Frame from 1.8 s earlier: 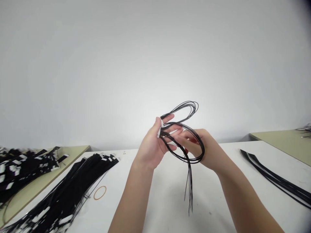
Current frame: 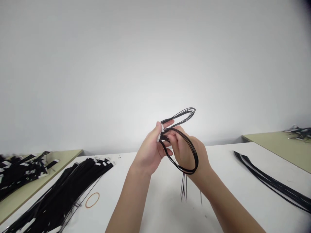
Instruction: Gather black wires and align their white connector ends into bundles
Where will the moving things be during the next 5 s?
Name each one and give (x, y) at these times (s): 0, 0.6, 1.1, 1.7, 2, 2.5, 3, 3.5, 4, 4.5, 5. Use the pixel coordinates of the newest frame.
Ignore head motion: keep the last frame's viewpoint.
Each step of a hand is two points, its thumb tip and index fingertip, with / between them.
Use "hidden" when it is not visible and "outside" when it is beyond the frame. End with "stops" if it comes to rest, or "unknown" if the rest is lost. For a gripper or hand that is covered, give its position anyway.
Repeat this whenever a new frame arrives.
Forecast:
looped black wire bundle with white connectors: (177, 135) (182, 137) (182, 138) (181, 140) (182, 141) (183, 142) (181, 141) (181, 143) (183, 144) (176, 132) (172, 127)
left hand: (161, 122)/(172, 122) (164, 123)/(176, 127) (166, 123)/(178, 129) (169, 126)/(182, 128) (169, 126)/(184, 129) (172, 127)/(186, 131) (171, 127)/(186, 132) (176, 130)/(187, 138) (177, 131)/(189, 140) (157, 121)/(168, 122) (151, 119)/(160, 119)
right hand: (172, 138)/(172, 140) (235, 112)/(224, 113) (223, 122)/(224, 120) (191, 136)/(190, 138) (190, 136)/(190, 137) (189, 135)/(189, 138) (185, 135)/(185, 134) (185, 137)/(186, 140) (187, 137)/(190, 143) (189, 137)/(200, 126) (177, 149)/(183, 158)

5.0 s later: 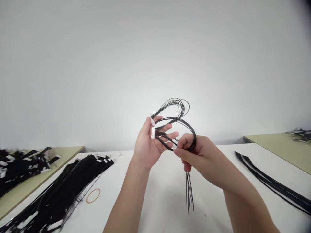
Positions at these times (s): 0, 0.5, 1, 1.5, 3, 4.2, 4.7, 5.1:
looped black wire bundle with white connectors: (173, 126) (171, 128) (178, 130) (178, 130) (181, 138) stops
left hand: (151, 118)/(161, 118) (148, 117)/(161, 119) (156, 119)/(169, 122) (158, 118)/(170, 123) (168, 124)/(182, 129) (171, 124)/(178, 142) (170, 124)/(179, 141) (171, 125)/(179, 139)
right hand: (177, 148)/(183, 157) (196, 154)/(189, 151) (181, 145)/(179, 153) (182, 143)/(184, 148) (189, 133)/(187, 134) (189, 133)/(185, 133) (189, 134)/(186, 135) (188, 133)/(181, 132)

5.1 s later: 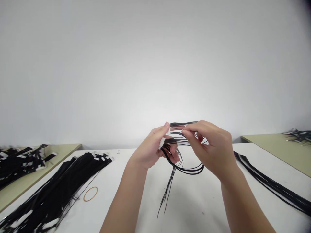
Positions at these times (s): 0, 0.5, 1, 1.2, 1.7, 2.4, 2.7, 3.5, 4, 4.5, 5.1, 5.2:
looped black wire bundle with white connectors: (180, 139) (180, 140) (180, 141) (180, 139) (176, 128) (176, 128) (176, 128) (181, 134) (182, 137) (181, 138) (182, 141) (182, 141)
left hand: (170, 124)/(179, 139) (171, 124)/(184, 130) (169, 125)/(183, 128) (168, 123)/(182, 127) (153, 117)/(166, 115) (153, 117)/(167, 114) (153, 116)/(168, 114) (163, 119)/(177, 124) (166, 120)/(179, 127) (167, 122)/(180, 128) (172, 125)/(185, 135) (173, 126)/(184, 139)
right hand: (187, 133)/(181, 132) (187, 133)/(183, 132) (186, 132)/(181, 132) (188, 130)/(185, 128) (186, 142)/(190, 150) (174, 143)/(172, 153) (175, 143)/(172, 149) (219, 120)/(213, 123) (238, 107)/(232, 105) (193, 135)/(193, 140) (193, 132)/(194, 138) (191, 132)/(194, 138)

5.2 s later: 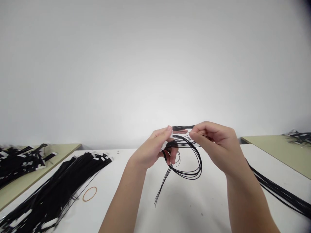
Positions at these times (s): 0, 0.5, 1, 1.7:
left hand: (173, 127)/(184, 140) (175, 127)/(180, 142) (178, 132)/(181, 141) (179, 133)/(188, 139)

